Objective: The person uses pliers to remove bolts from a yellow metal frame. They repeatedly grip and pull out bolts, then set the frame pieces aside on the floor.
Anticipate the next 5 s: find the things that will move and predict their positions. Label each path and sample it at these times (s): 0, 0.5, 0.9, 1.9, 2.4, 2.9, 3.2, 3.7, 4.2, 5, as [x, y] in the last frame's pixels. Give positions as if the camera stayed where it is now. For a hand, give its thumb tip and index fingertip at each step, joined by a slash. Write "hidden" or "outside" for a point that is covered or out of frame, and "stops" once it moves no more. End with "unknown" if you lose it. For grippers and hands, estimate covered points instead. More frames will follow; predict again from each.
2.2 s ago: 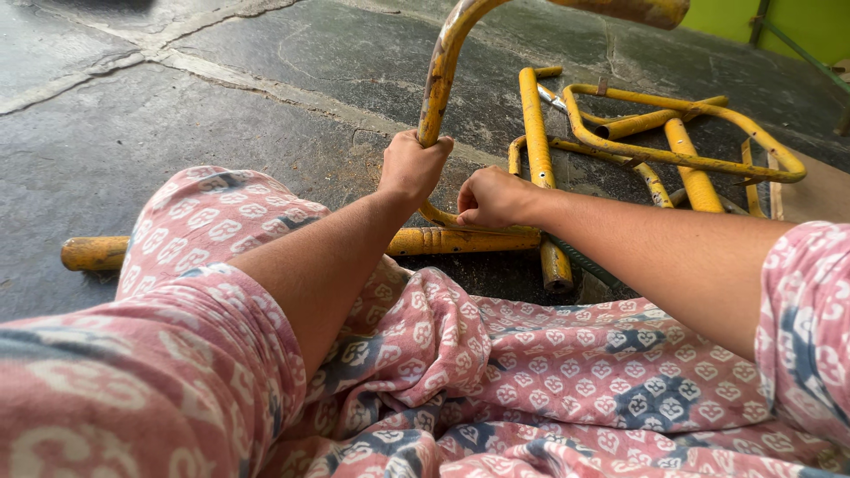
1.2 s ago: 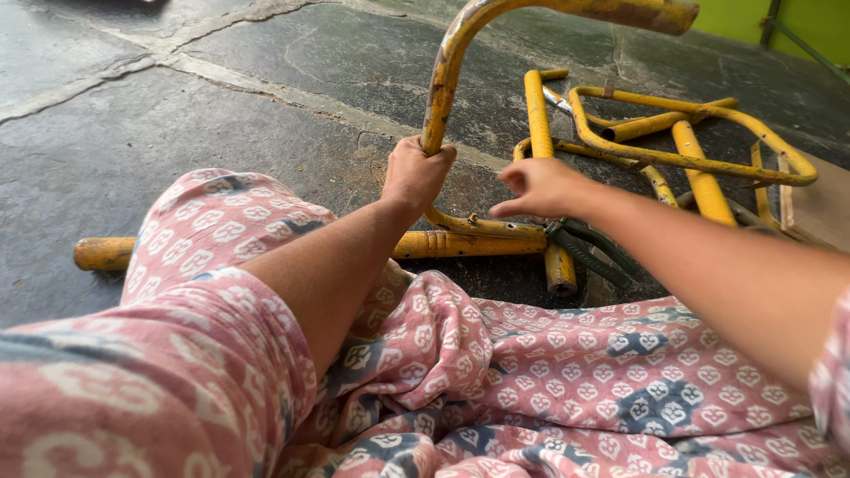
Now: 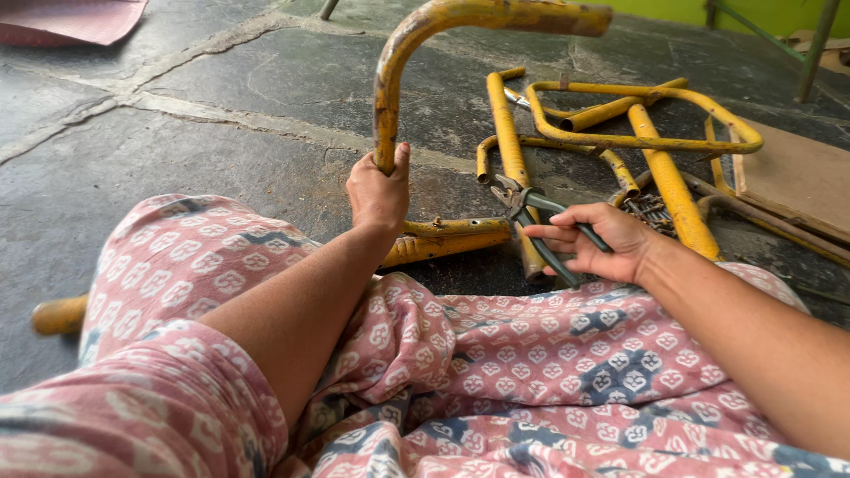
green-handled pliers: [542, 222] [514, 211] [483, 176] [457, 153] [443, 176] [484, 136] [486, 159] [469, 144] [458, 150] [449, 143]
left hand: [405, 146]/[398, 175] [414, 143]/[403, 172] [412, 138]/[406, 171] [416, 143]/[409, 174] [411, 166]/[408, 174] [411, 165]/[406, 173] [409, 162]/[404, 172] [411, 159]/[407, 169] [410, 158]/[406, 168] [414, 145]/[409, 172]
right hand: [561, 219]/[544, 224] [554, 189]/[545, 207] [498, 145]/[506, 162] [445, 121]/[436, 162] [466, 184]/[437, 203] [480, 126]/[481, 125] [474, 137]/[485, 158] [485, 122]/[457, 99] [474, 123]/[427, 103] [457, 119]/[417, 115]

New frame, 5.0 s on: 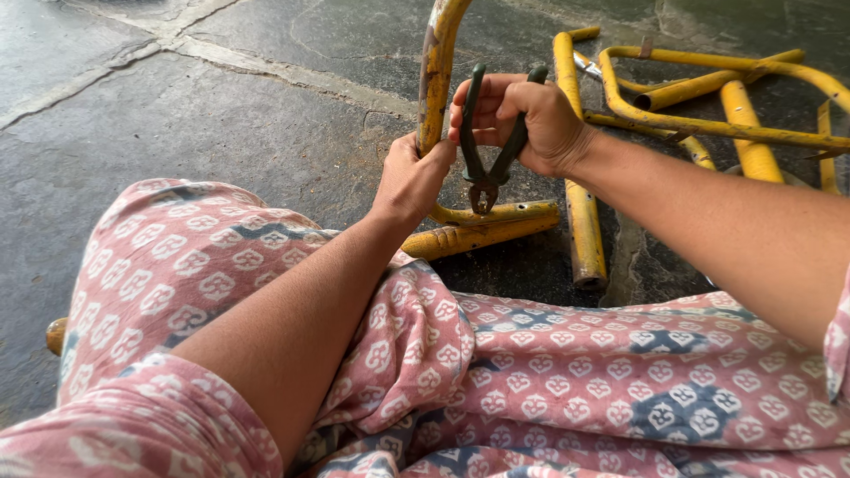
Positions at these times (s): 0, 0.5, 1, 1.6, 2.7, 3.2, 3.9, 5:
green-handled pliers: [493, 147] [499, 144] [513, 132] [507, 142] [509, 147] [491, 163] [489, 161] [478, 167]
left hand: [452, 136]/[443, 165] [451, 143]/[457, 161] [437, 147]/[437, 160] [445, 147]/[451, 161] [470, 153]/[464, 145] [483, 177]/[472, 163] [453, 177]/[470, 158] [452, 178]/[464, 162]
right hand: [504, 109]/[458, 102] [520, 121]/[464, 125] [532, 107]/[474, 86] [526, 122]/[473, 117] [528, 74]/[506, 113] [454, 85]/[522, 44] [455, 94]/[530, 65] [438, 90]/[512, 69]

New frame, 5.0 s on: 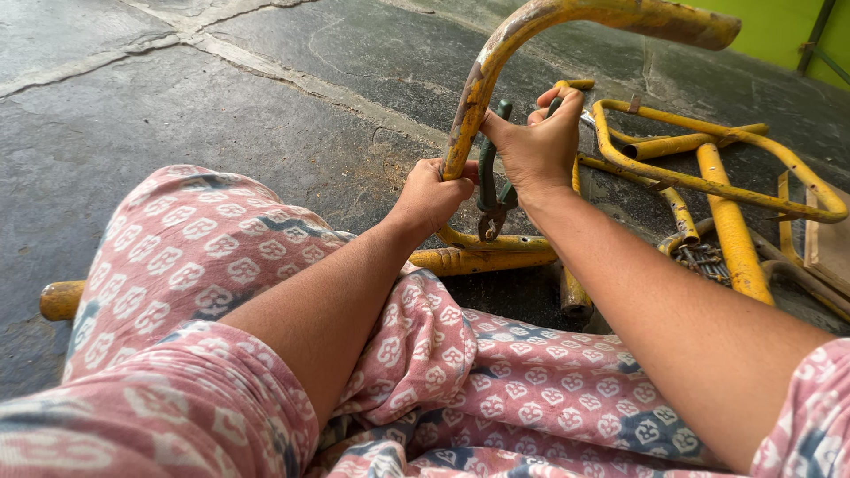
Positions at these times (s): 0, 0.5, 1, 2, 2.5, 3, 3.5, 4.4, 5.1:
curved yellow metal frame piece: [462, 135] [462, 132] [457, 135] [472, 150] [460, 141] [448, 135] stops
green-handled pliers: [499, 178] [503, 176] [519, 163] [542, 172] [617, 154] [582, 285] [587, 292] [587, 292] [633, 241]
left hand: [468, 187]/[480, 174] [464, 188]/[485, 177] [464, 189]/[489, 155] [479, 194]/[481, 183] [464, 191]/[480, 148] [457, 181]/[466, 153] [461, 184]/[472, 158] [460, 187]/[470, 160] [459, 188]/[474, 166]
right hand: [470, 105]/[537, 96] [489, 120]/[537, 100] [495, 139]/[530, 106] [551, 160]/[504, 137] [659, 126]/[645, 84] [551, 252]/[557, 244] [481, 248]/[479, 235] [502, 231]/[501, 212] [603, 255]/[618, 222]

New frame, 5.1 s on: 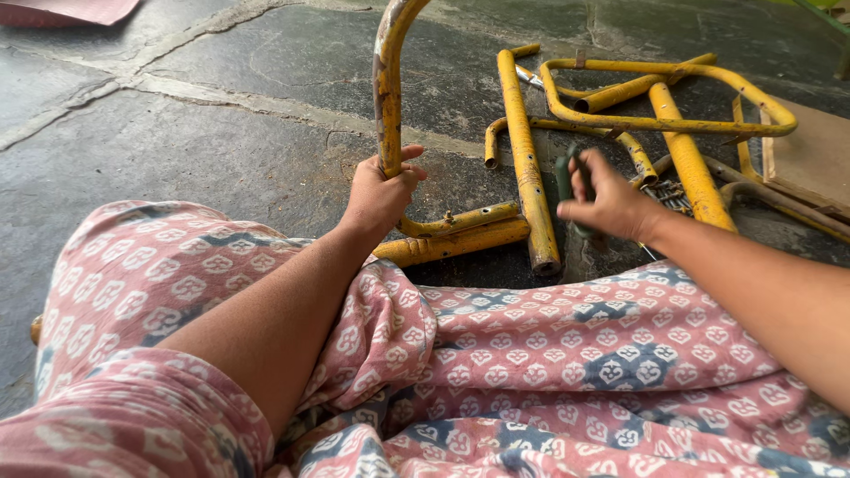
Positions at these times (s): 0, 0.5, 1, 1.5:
green-handled pliers: [575, 189] [489, 132] [470, 124] [460, 121]
right hand: [561, 210]/[569, 175] [498, 87]/[501, 98] [537, 46]/[474, 96] [527, 56]/[460, 86]

